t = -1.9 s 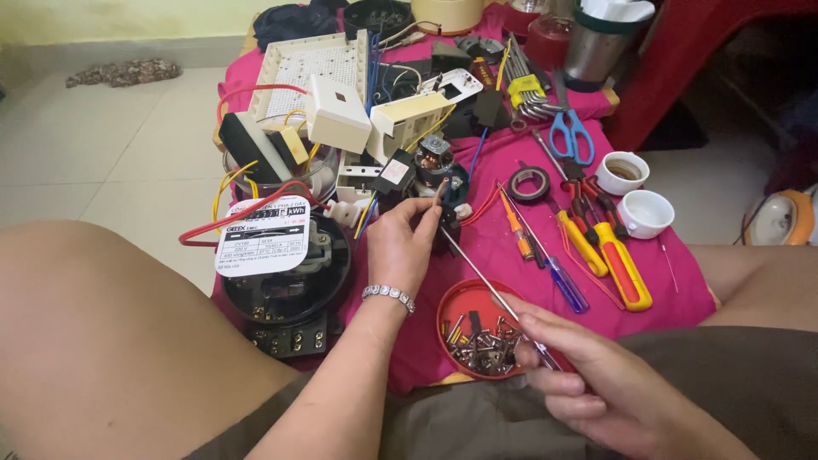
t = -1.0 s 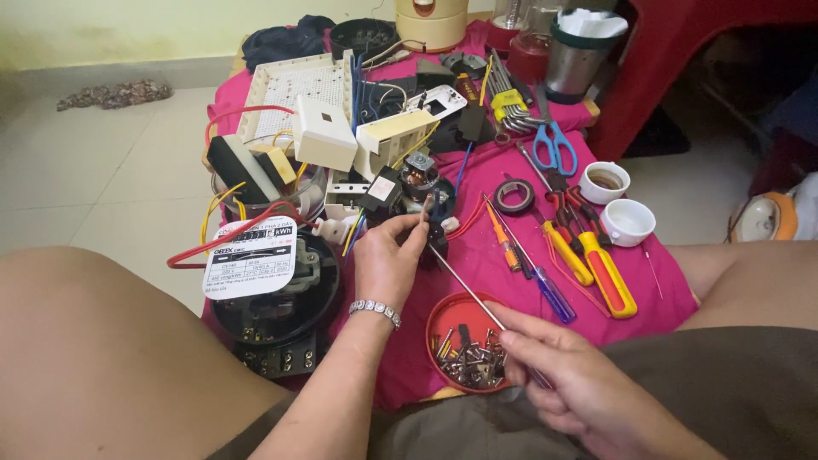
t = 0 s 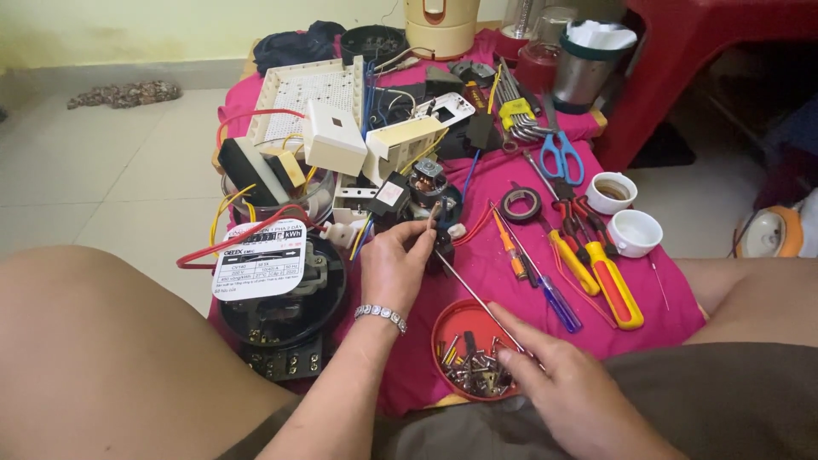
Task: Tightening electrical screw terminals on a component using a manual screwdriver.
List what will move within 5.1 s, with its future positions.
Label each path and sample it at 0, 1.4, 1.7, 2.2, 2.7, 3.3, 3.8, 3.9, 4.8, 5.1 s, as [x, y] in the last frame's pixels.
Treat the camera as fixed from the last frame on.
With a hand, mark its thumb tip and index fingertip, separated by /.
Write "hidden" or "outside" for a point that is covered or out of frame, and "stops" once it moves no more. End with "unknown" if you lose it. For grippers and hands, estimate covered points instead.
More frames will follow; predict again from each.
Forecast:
long screwdriver with red handle: [509, 335] [513, 335] [501, 326] [508, 325] [524, 320] [525, 316] [518, 316] [518, 318] [521, 307] [522, 309]
left hand: [428, 236]/[425, 228] [430, 229]/[432, 224] [432, 230]/[430, 219] [427, 227]/[428, 218] [424, 226]/[429, 215] [430, 227]/[433, 218] [443, 241]/[435, 218] [445, 240]/[435, 214] [428, 228]/[426, 213] [433, 233]/[429, 213]
right hand: [510, 362]/[493, 313] [510, 357]/[494, 310] [518, 330]/[482, 305] [504, 339]/[484, 305] [544, 338]/[516, 316] [551, 312]/[543, 324] [527, 324]/[494, 300] [523, 327]/[504, 304] [539, 309]/[503, 285] [538, 310]/[504, 291]

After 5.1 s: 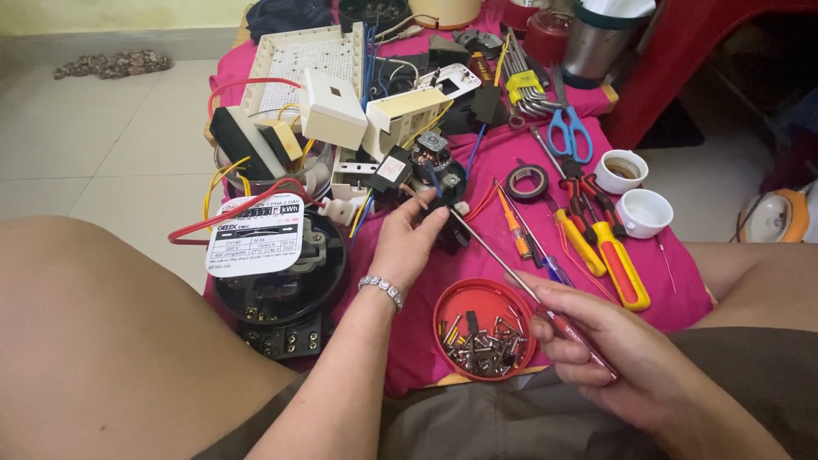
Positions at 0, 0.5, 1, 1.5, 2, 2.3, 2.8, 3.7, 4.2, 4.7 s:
left hand: [441, 217]/[436, 196] [447, 220]/[440, 195] [450, 227]/[447, 200] [449, 236]/[439, 192] [446, 236]/[436, 192] [445, 237]/[436, 194] [431, 207]/[441, 196] stops
right hand: [550, 295]/[514, 276] [555, 297]/[517, 279] [540, 312]/[515, 293] [526, 294]/[496, 281] [525, 313]/[507, 295] [525, 318]/[506, 299] [537, 322]/[527, 297] [538, 324]/[529, 302] [531, 320]/[516, 300] [531, 319]/[525, 299]

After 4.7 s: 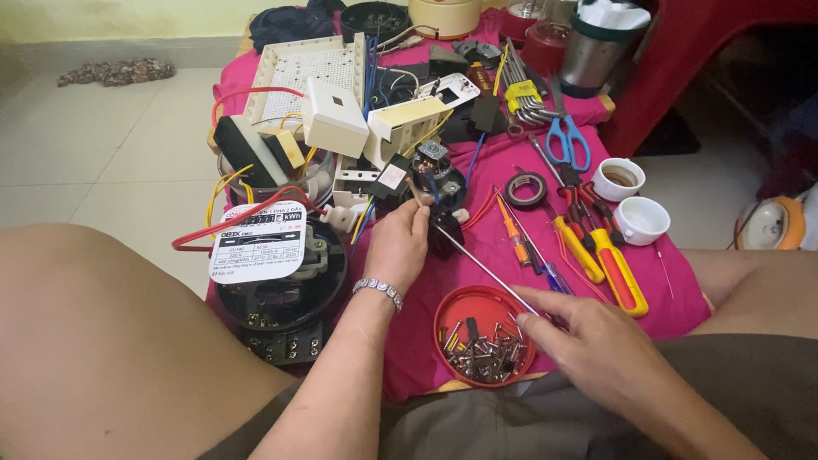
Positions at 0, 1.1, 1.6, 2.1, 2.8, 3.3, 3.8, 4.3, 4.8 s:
long screwdriver with red handle: [525, 305] [524, 311] [533, 311] [529, 314] [529, 327] stops
left hand: [422, 213]/[430, 207] [434, 215]/[439, 208] [433, 217]/[440, 210] [433, 220]/[439, 213] stops
right hand: [528, 324]/[522, 304] [542, 314]/[502, 315] [545, 336]/[536, 313] [544, 335]/[533, 329] [549, 319]/[527, 333] [543, 326]/[526, 334] [544, 327]/[524, 360] [536, 345]/[529, 337] [550, 328]/[520, 332]

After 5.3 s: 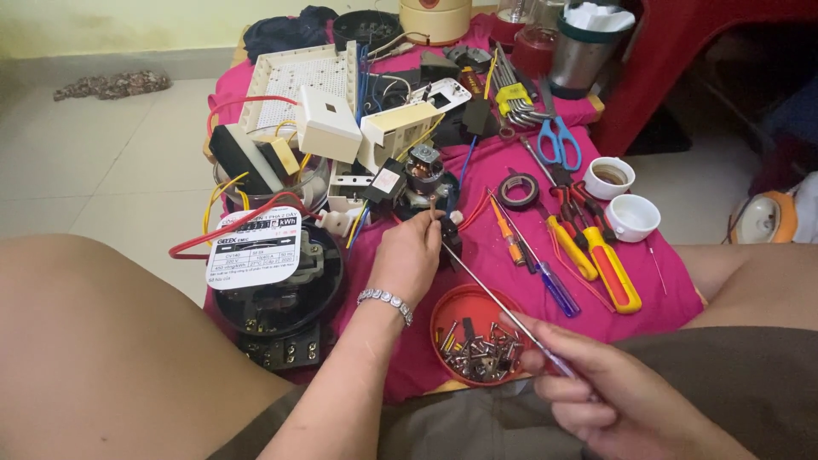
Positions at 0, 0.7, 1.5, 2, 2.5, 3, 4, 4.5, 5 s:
long screwdriver with red handle: [521, 327] [520, 330] [520, 336] [514, 332] [510, 332] [558, 242] hidden hidden hidden
small black breaker switch with wire stubs: [447, 240] [445, 241] [445, 242] [440, 245] [442, 242] [426, 211] [477, 233] [481, 228] [435, 216]
left hand: [432, 228]/[438, 220] [432, 230]/[437, 223] [434, 234]/[437, 225] [429, 232]/[432, 223] [430, 231]/[436, 222] [394, 195]/[401, 201] [437, 205]/[454, 209] [492, 234]/[483, 227] [447, 238]/[425, 210]
right hand: [547, 330]/[532, 360] [529, 352]/[508, 318] [545, 338]/[503, 324] [520, 354]/[500, 316] [521, 349]/[493, 324] [567, 261]/[558, 258] [479, 266]/[482, 221] [484, 253]/[499, 220] [525, 248]/[529, 230]

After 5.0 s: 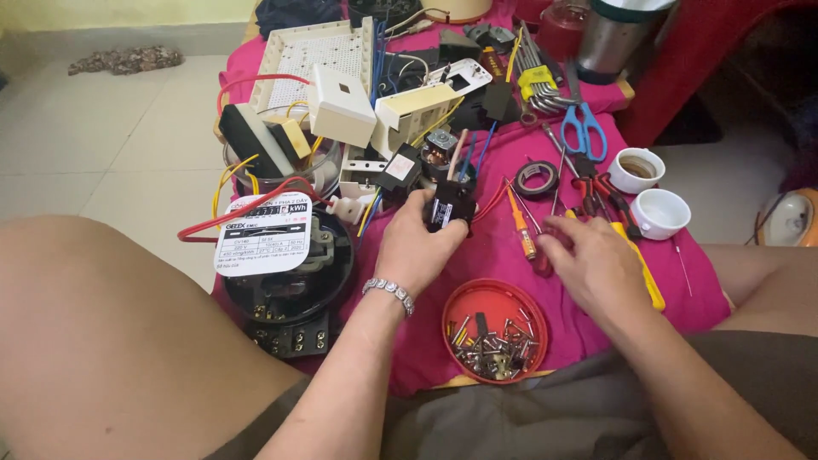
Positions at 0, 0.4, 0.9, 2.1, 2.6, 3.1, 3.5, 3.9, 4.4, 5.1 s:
long screwdriver with red handle: hidden hidden [584, 222] [525, 328] [512, 323] [492, 309] [497, 304] [502, 310] [507, 303] [509, 302]
small black breaker switch with wire stubs: [451, 207] [448, 203] [460, 232] [428, 214] [422, 205] [402, 187] [401, 186] [415, 192] [420, 196] [425, 201]
left hand: [462, 230]/[440, 200] [460, 216]/[445, 200] [466, 236]/[455, 217] [395, 200]/[428, 205] [382, 186]/[419, 188] [366, 174]/[398, 175] [364, 174]/[397, 174] [384, 177]/[415, 180] [367, 186]/[408, 175] [400, 177]/[414, 178]
right hand: [543, 243]/[548, 224] [561, 240]/[553, 218] [609, 242]/[583, 223] [538, 358]/[522, 328] [548, 327]/[540, 355] [493, 328]/[474, 303] [508, 319]/[487, 308] [507, 314]/[492, 329] [508, 313]/[500, 313] [503, 310]/[502, 303]

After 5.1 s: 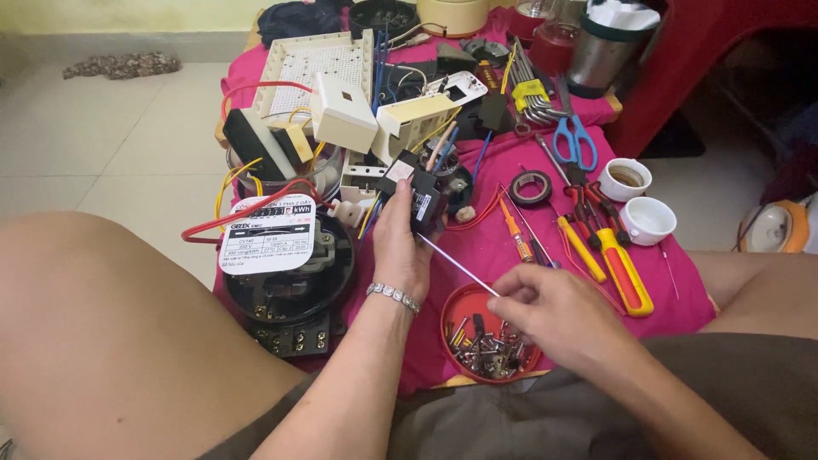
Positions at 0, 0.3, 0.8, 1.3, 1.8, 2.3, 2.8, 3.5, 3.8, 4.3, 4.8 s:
long screwdriver with red handle: [504, 300] [506, 298] [505, 297] [521, 305] [526, 308] [526, 303] [521, 295] [564, 326] [559, 325] [545, 304] [543, 303]
small black breaker switch with wire stubs: [423, 202] [431, 204] [436, 205] [429, 199] [407, 198] [399, 192] [393, 191] [461, 211] [461, 219] [444, 207] [447, 208]
left hand: [400, 178]/[412, 180] [406, 187]/[429, 180] [410, 189]/[433, 183] [397, 187]/[426, 187] [373, 192]/[411, 188] [368, 190]/[399, 185] [362, 189]/[395, 184] [443, 196]/[463, 207] [442, 202]/[464, 213] [418, 196]/[441, 205] [424, 195]/[444, 199]
right hand: [498, 308]/[497, 301] [502, 305]/[501, 304] [498, 299]/[499, 306] [513, 294]/[503, 310] [527, 316]/[508, 289] [539, 328]/[516, 288] [538, 310]/[511, 289] [597, 316]/[540, 314] [573, 320]/[577, 366] [541, 335]/[530, 292] [555, 301]/[538, 319]

